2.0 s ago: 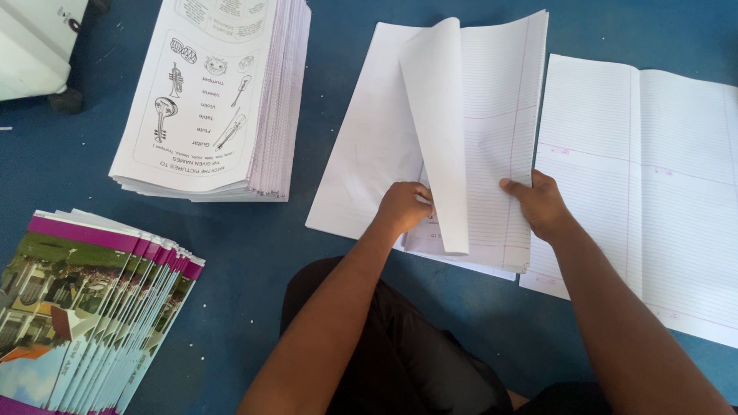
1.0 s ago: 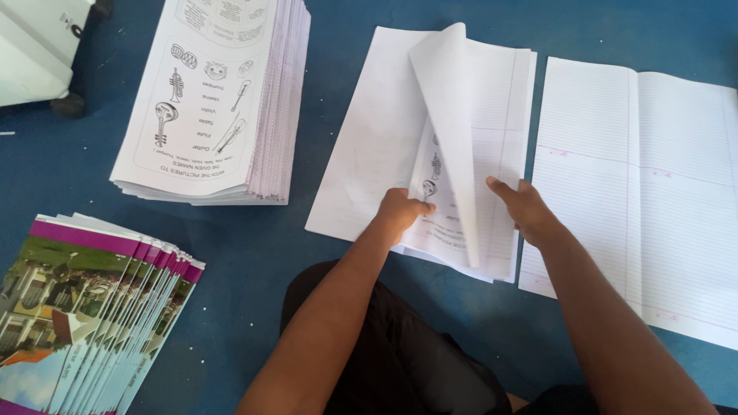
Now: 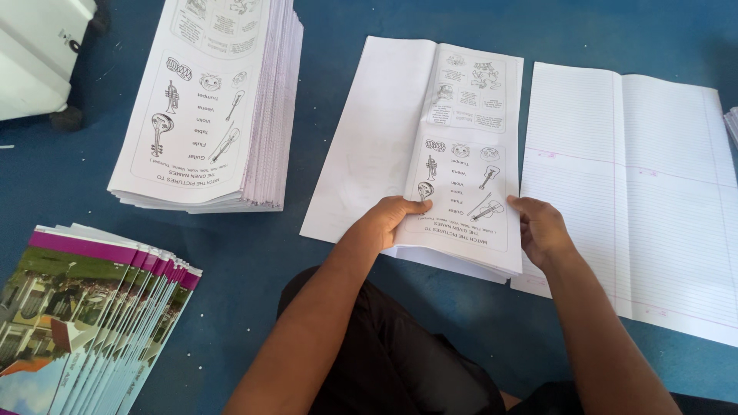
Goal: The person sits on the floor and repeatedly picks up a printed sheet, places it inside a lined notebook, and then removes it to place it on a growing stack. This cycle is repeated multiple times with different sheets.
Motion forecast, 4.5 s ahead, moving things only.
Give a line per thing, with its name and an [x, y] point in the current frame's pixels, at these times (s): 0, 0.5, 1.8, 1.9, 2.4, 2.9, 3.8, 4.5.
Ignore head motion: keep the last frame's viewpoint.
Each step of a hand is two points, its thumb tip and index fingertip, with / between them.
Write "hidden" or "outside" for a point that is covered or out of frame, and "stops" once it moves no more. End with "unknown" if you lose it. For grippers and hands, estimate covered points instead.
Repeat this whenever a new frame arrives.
folded printed sheet with lined pages inside: [465, 154] [467, 154] [493, 78] [501, 69] [549, 75] [547, 71] [547, 71] [542, 76]
left hand: [430, 203]/[431, 207] [433, 212]/[427, 211] [437, 54]/[448, 52] [443, 57]/[453, 53] [455, 114]/[462, 105] [436, 164]/[439, 167] [434, 183]/[439, 178] [428, 185]/[432, 178]
right hand: [510, 196]/[501, 205] [494, 208]/[491, 207] [515, 174]/[525, 151] [524, 163]/[537, 139] [546, 155]/[553, 119] [538, 151]/[548, 128] [521, 179]/[530, 155] [509, 190]/[515, 173]

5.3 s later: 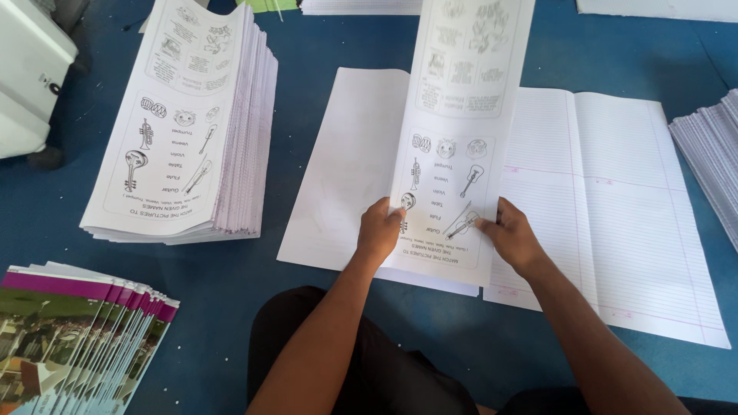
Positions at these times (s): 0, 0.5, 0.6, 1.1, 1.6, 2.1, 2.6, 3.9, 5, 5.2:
folded printed sheet with lined pages inside: [459, 127] [446, 169] [443, 170] [441, 161] [374, 97] [233, 73] [152, 97] [186, 115] [194, 116] [179, 118]
left hand: [402, 210]/[403, 209] [399, 225]/[400, 224] [399, 225]/[401, 226] [396, 215]/[398, 214] [338, 161]/[341, 159] [233, 129]/[239, 124] [169, 149]/[175, 143] [197, 158]/[177, 153] [194, 165]/[160, 156] [207, 146]/[170, 112]
right hand: [478, 221]/[477, 208] [470, 232]/[470, 222] [470, 231]/[468, 224] [469, 227]/[474, 211] [423, 169]/[423, 148] [324, 133]/[327, 116] [258, 165]/[268, 138] [274, 188]/[288, 153] [256, 193]/[291, 171] [279, 170]/[308, 161]

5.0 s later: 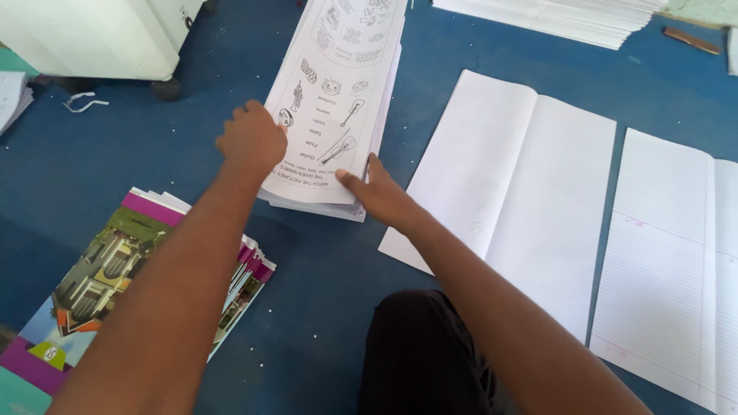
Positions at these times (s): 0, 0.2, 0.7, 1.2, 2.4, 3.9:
left hand: [283, 129]/[254, 112] [305, 114]/[283, 72] [439, 157]/[438, 132] [508, 248]/[496, 238] [532, 312]/[537, 291] [548, 274]/[529, 283]
right hand: [341, 172]/[371, 158] [371, 156]/[392, 153] [455, 181]/[464, 179] [538, 270]/[553, 265] [550, 299]/[554, 302] [582, 303]/[590, 302]

